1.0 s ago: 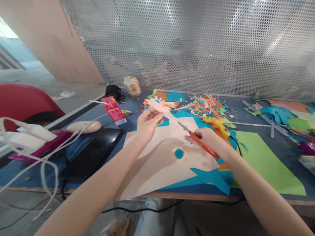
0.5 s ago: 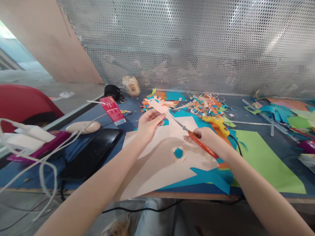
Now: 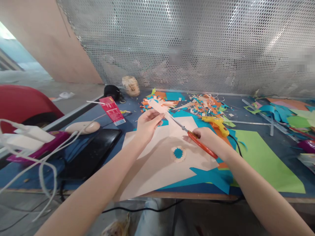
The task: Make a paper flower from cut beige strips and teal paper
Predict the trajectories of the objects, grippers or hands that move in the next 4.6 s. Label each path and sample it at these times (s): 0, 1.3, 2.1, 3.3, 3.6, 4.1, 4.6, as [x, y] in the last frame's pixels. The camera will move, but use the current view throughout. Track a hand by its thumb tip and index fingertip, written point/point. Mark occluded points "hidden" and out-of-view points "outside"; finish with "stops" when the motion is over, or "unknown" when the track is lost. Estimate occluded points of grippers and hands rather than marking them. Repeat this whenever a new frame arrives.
beige paper strip: [159, 108] [160, 109] [161, 110] [164, 111] stops
left hand: [166, 116]/[161, 113] [166, 116]/[162, 113] [167, 116]/[160, 113] [166, 115]/[163, 115] [167, 116]/[164, 117] stops

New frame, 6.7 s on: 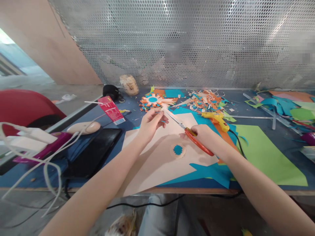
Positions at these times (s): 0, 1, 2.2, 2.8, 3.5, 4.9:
orange-handled scissors: [188, 132] [188, 131] [193, 126] [189, 124] [189, 125] [189, 128]
beige paper strip: [164, 110] [165, 112] [167, 125] hidden hidden hidden
left hand: [165, 112]/[164, 113] [168, 116]/[167, 116] [168, 130]/[170, 124] [181, 110]/[180, 107] [177, 135]/[176, 121] [177, 134]/[183, 132]
right hand: [182, 134]/[192, 140] [179, 134]/[193, 140] [183, 125]/[194, 132] [181, 124]/[188, 130] [186, 124]/[190, 129] [183, 130]/[193, 134]

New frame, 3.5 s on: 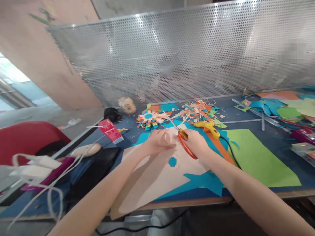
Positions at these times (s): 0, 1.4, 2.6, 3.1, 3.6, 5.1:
orange-handled scissors: [181, 136] [181, 138] [190, 128] [185, 135] [184, 136] [189, 128]
left hand: [172, 146]/[171, 133] [171, 145]/[177, 143] [164, 141]/[169, 141] [158, 137]/[158, 136] [169, 156]/[171, 137] [160, 130]/[160, 134]
right hand: [177, 136]/[182, 139] [175, 142]/[185, 144] [182, 131]/[190, 136] [179, 136]/[189, 141] [178, 136]/[187, 142] [177, 134]/[183, 134]

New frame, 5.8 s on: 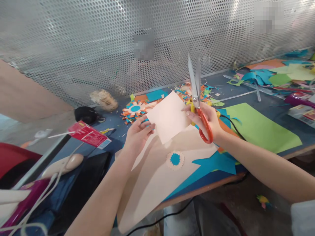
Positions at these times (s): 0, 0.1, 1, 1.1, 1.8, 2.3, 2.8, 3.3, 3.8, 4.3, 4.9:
orange-handled scissors: [198, 106] [199, 106] [186, 127] [186, 127] [184, 130] stops
square beige paper piece: [168, 117] [168, 116] [137, 96] [139, 96] [143, 96] [144, 96] [144, 97] [144, 98] [144, 98] [146, 98] [150, 99]
left hand: [155, 125]/[150, 116] [155, 125]/[149, 117] [134, 117]/[126, 118] [134, 117]/[127, 118] [139, 119]/[132, 121] [139, 119]/[133, 121] [139, 119]/[132, 122] [139, 120]/[130, 123] [139, 119]/[131, 123] [141, 120]/[133, 123] [143, 120]/[134, 124]
right hand: [185, 114]/[187, 115] [185, 113]/[187, 114] [180, 134]/[194, 133] [180, 135]/[193, 134] [181, 134]/[190, 135] [178, 136]/[190, 135] [179, 135]/[190, 136] [178, 136]/[191, 137] [179, 135]/[191, 136] [181, 134]/[190, 136] [181, 134]/[190, 136]

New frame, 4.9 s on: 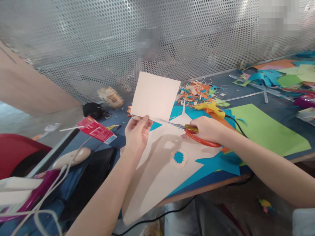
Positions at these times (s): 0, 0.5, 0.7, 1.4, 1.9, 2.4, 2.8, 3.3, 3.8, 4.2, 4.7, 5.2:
square beige paper piece: [156, 97] [155, 97] [157, 97] [159, 97] [160, 97] [161, 97] [157, 107] [158, 109] [160, 110] [160, 108] [161, 110] [163, 109]
left hand: [149, 118]/[140, 121] [150, 118]/[141, 122] [151, 118]/[142, 122] [153, 119]/[144, 122] [154, 119]/[144, 123] [153, 120]/[144, 117] [144, 115]/[139, 112] [146, 116]/[141, 116] [147, 116]/[143, 117] [147, 117]/[143, 118] [149, 117]/[145, 118] [151, 118]/[147, 119]

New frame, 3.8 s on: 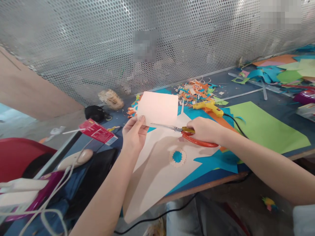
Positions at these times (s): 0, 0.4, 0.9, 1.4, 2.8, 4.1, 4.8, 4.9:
square beige paper piece: [158, 110] [158, 109] [159, 110] [161, 109] [164, 108] [162, 117] [162, 116] [163, 115]
left hand: [145, 117]/[142, 118] [146, 117]/[142, 119] [148, 118]/[144, 119] [150, 118]/[146, 120] [153, 120]/[148, 121] [155, 121]/[155, 126] [157, 124]/[157, 127] [158, 124]/[158, 128]

